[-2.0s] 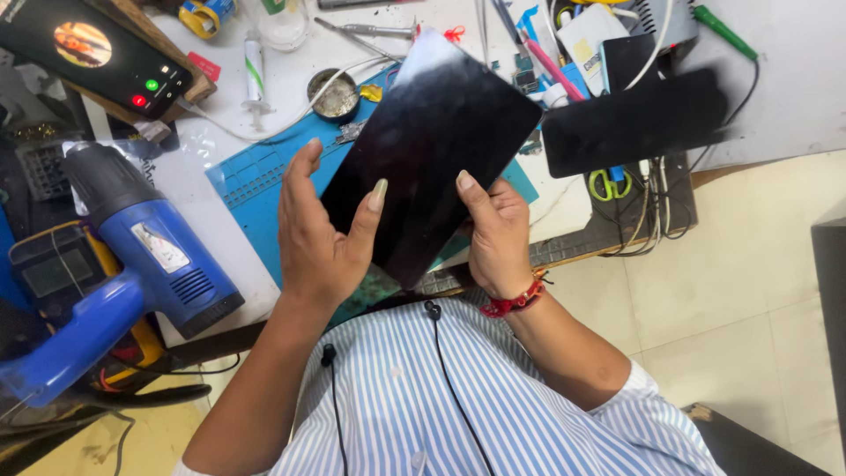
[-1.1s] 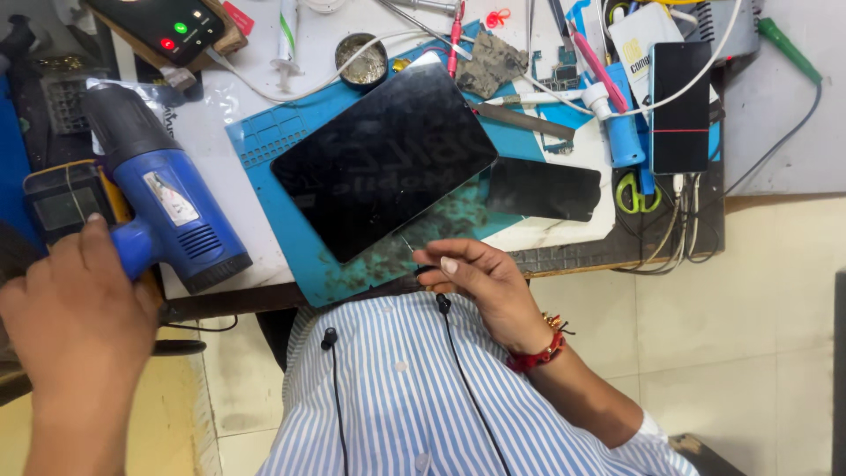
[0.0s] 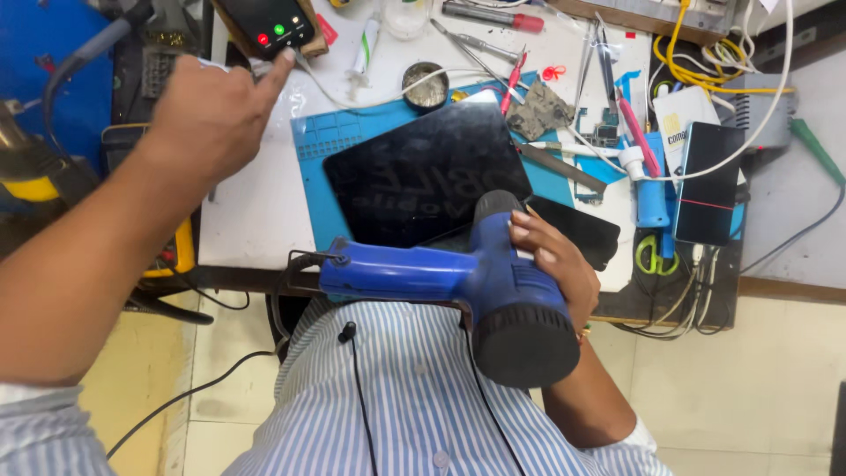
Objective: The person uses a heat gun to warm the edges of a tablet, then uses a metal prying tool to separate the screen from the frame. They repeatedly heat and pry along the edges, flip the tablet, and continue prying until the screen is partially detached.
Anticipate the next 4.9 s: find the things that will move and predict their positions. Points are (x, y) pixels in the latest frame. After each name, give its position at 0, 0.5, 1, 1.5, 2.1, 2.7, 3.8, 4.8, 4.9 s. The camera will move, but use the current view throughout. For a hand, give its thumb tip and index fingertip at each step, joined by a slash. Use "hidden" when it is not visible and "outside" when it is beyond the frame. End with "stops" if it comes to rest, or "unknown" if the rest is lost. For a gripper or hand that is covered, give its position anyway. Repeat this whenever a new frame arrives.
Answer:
blue heat gun: (496, 280) (497, 292) (530, 260) (539, 248) (523, 269) (521, 276) (500, 283) (528, 270) (515, 292)
left hand: (251, 96)/(282, 46) (260, 98)/(286, 41) (246, 121)/(261, 53) (227, 175)/(221, 130) (327, 49)/(302, 15) (339, 54)/(290, 28) (334, 54)/(280, 42) (203, 213)/(167, 172) (211, 216)/(178, 179)
right hand: (500, 284)/(538, 246) (495, 310)/(534, 257) (484, 294)/(579, 219) (516, 266)/(603, 202) (490, 296)/(587, 231) (551, 269)/(589, 237) (477, 329)/(562, 248) (492, 324)/(587, 265) (480, 346)/(564, 276)

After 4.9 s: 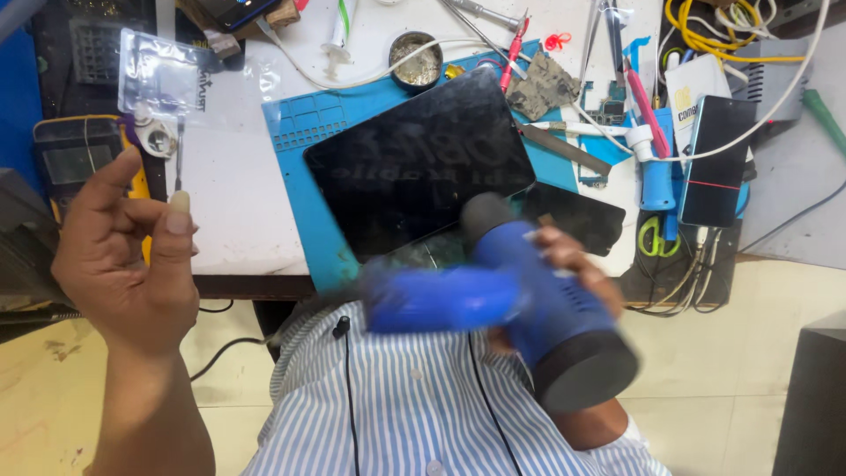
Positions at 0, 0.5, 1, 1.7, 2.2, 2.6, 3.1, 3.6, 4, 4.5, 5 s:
blue heat gun: (522, 296) (475, 326) (546, 242) (608, 163) (605, 158) (596, 165) (566, 183) (525, 212) (505, 217) (459, 232) (316, 314)
left hand: (178, 210)/(134, 166) (201, 215)/(155, 168) (182, 211)/(137, 174) (176, 209)/(129, 173) (187, 214)/(139, 175) (196, 216)/(147, 171) (205, 217)/(157, 175) (207, 215)/(152, 166) (205, 215)/(151, 169) (338, 305)/(320, 239) (255, 355)/(264, 292)
right hand: (480, 347)/(575, 278) (494, 329)/(543, 296) (509, 256)/(595, 198) (559, 193)/(654, 147) (563, 189)/(667, 142) (555, 193)/(651, 143) (523, 213)/(620, 152) (493, 240)/(589, 160) (475, 252)/(564, 168) (430, 272)/(522, 190) (324, 344)/(314, 265)

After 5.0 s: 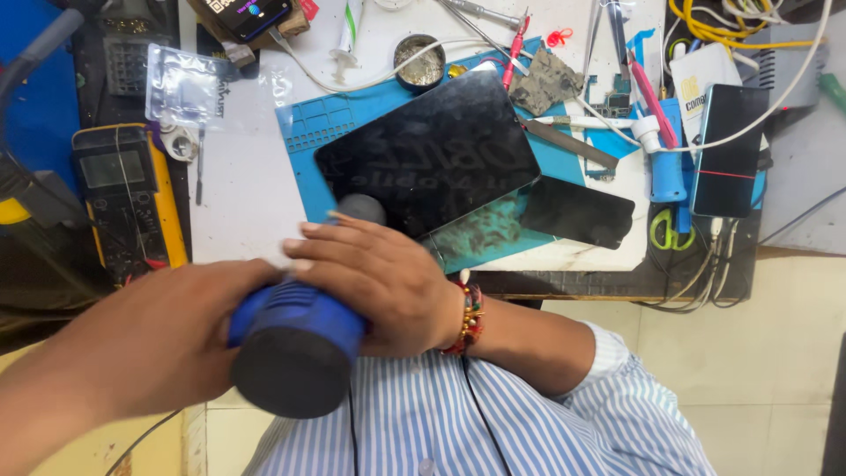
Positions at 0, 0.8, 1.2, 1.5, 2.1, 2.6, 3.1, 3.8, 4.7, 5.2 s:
black tablet: (427, 157) (427, 157) (448, 161) (444, 180) (439, 196) (446, 199) (448, 201) (449, 198) (435, 156) (435, 181)
blue heat gun: (307, 307) (199, 204) stops
thin black prying sheet with gold print: (578, 212) (578, 212) (605, 193) (614, 157) (596, 121) (604, 111) (597, 115) (588, 123) (777, 169) (628, 305)
left hand: (259, 351)/(267, 292) (328, 229)/(312, 194) (395, 163)/(367, 128) (384, 188)/(364, 163) (388, 229)/(360, 200) (375, 227)/(363, 203) (374, 224)/(365, 205) (395, 189)/(381, 155) (387, 167)/(324, 107) (472, 213)/(465, 205)
right hand: (319, 338)/(302, 261) (566, 251)/(526, 242) (586, 212)/(562, 210) (566, 168)/(558, 165) (531, 156)/(530, 163) (535, 168)/(537, 169) (530, 178)/(532, 182) (529, 180)/(528, 187) (569, 203)/(593, 184) (567, 210)/(574, 188)

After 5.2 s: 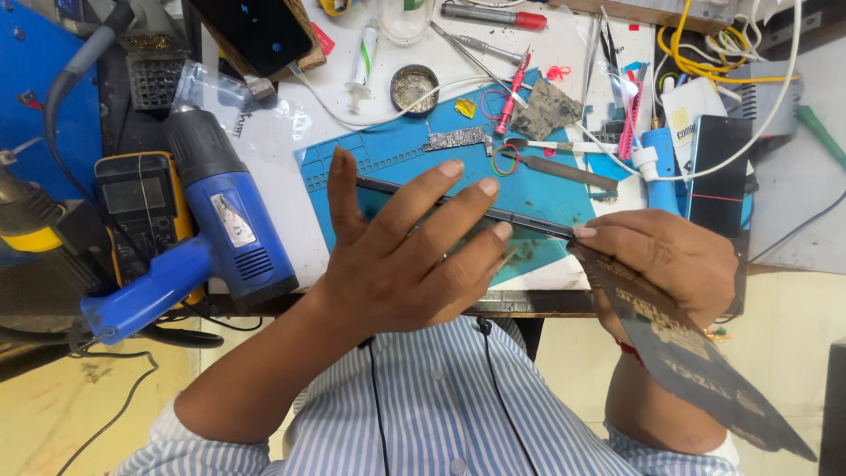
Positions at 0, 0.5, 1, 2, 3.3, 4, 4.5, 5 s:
black tablet: (463, 214) (469, 218) (458, 230) (440, 242) (439, 245) (441, 242) stops
thin black prying sheet with gold print: (687, 354) (683, 355) (677, 360) (667, 365) (615, 378) (601, 383) (645, 370) (617, 386)
left hand: (496, 244)/(492, 238) (503, 250)/(506, 249) (519, 273)/(502, 252) (512, 300)/(487, 291) (504, 305)/(480, 310) (512, 303)/(480, 306) (497, 301)/(478, 303) (500, 295)/(483, 302)
right hand: (587, 244)/(595, 224) (576, 240)/(593, 229) (572, 258)/(589, 244) (559, 308)/(574, 294) (551, 341)/(578, 324) (542, 322)/(556, 304) (530, 304)/(561, 295) (567, 359)/(594, 340)

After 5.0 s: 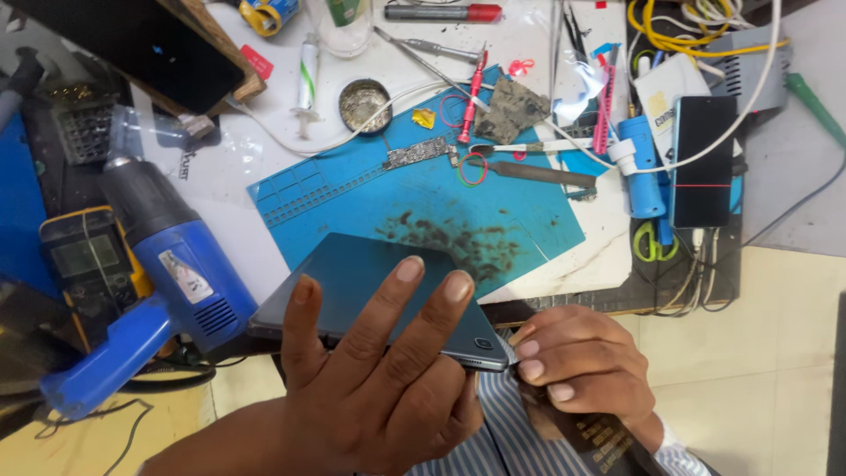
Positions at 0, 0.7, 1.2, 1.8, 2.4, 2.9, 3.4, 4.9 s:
black tablet: (381, 301) (379, 306) (382, 303) (384, 304) (388, 309) (397, 307) (391, 315) (379, 309)
thin black prying sheet with gold print: (595, 434) (574, 432) (552, 428) (556, 430) (539, 436) (536, 432) (547, 319) (615, 430)
left hand: (450, 364)/(433, 370) (444, 363)/(432, 372) (455, 369)/(434, 371) (462, 373)/(430, 369) (469, 384)/(438, 373) (467, 382)/(434, 372) (466, 374)/(437, 368) (446, 356)/(436, 360)
right hand: (541, 402)/(568, 383) (532, 382)/(547, 368) (509, 358)/(522, 343) (511, 372)/(537, 358) (509, 359)/(520, 343) (503, 345)/(510, 330) (499, 311)/(515, 303) (509, 346)/(535, 341)

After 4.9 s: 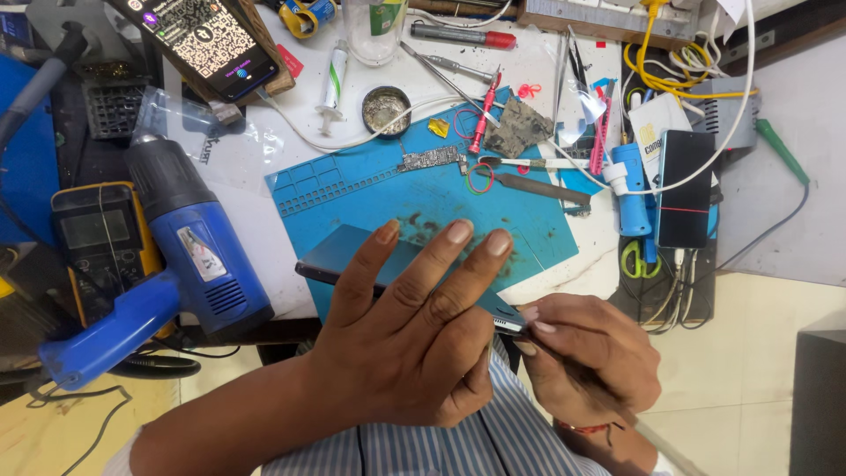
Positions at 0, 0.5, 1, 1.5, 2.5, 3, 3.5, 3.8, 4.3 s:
black tablet: (406, 279) (408, 279) (410, 278) (413, 279) (422, 275) (424, 282) (426, 285) (429, 279) (429, 270)
thin black prying sheet with gold print: (615, 403) (623, 419) (639, 408) (637, 399) (602, 374) (599, 374) (595, 376) (569, 406) (564, 387)
left hand: (465, 326)/(456, 328) (462, 327)/(457, 325) (467, 325)/(459, 321) (482, 326)/(461, 319) (487, 329)/(467, 318) (491, 335)/(467, 323) (491, 336)/(464, 322) (487, 335)/(457, 333) (487, 331)/(458, 338)
right hand: (517, 328)/(543, 321) (513, 326)/(535, 312) (517, 331)/(530, 306) (517, 329)/(529, 302) (506, 327)/(518, 296) (508, 326)/(516, 299) (500, 320)/(509, 295) (506, 337)/(510, 299) (505, 318)/(515, 298)

